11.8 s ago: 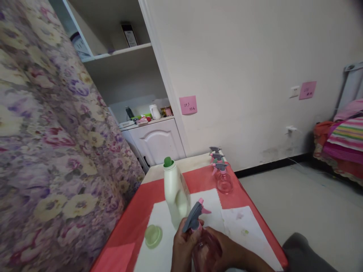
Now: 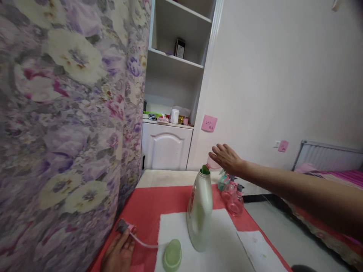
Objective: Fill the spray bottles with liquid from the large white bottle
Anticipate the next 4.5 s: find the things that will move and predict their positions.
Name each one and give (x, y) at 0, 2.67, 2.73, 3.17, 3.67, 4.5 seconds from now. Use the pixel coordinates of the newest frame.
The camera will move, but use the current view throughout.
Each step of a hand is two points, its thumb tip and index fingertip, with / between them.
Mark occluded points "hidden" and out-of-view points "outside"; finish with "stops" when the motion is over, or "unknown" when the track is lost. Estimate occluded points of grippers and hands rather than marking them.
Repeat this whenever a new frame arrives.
clear pink spray bottle body: (214, 161) (232, 267) (231, 267) (235, 265) (238, 269) outside
gray and pink trigger spray head: hidden (198, 224) (207, 226) (223, 229) (239, 232) (239, 249)
right hand: (222, 162)/(212, 156) outside/(226, 243) outside/(227, 243) outside/(235, 241) outside/(239, 244) outside/(245, 251)

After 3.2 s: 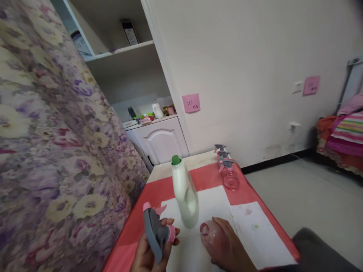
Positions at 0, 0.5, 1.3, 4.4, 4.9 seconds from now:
clear pink spray bottle body: (215, 240) (215, 244) (215, 251) hidden hidden
gray and pink trigger spray head: (150, 232) (174, 230) (190, 238) (190, 226) (183, 226)
right hand: (216, 256)/(215, 221) (220, 261)/(216, 223) outside/(215, 232) unknown

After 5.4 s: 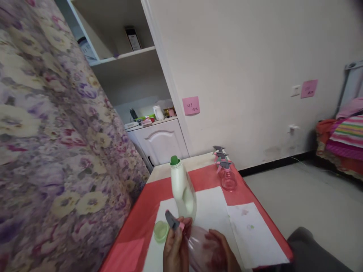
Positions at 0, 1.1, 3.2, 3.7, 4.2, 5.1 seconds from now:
left hand: (180, 227)/(180, 220) (183, 229)/(186, 222) (178, 231)/(178, 223) (181, 235)/(180, 224) stops
right hand: (210, 254)/(210, 233) (220, 237)/(204, 258) unknown

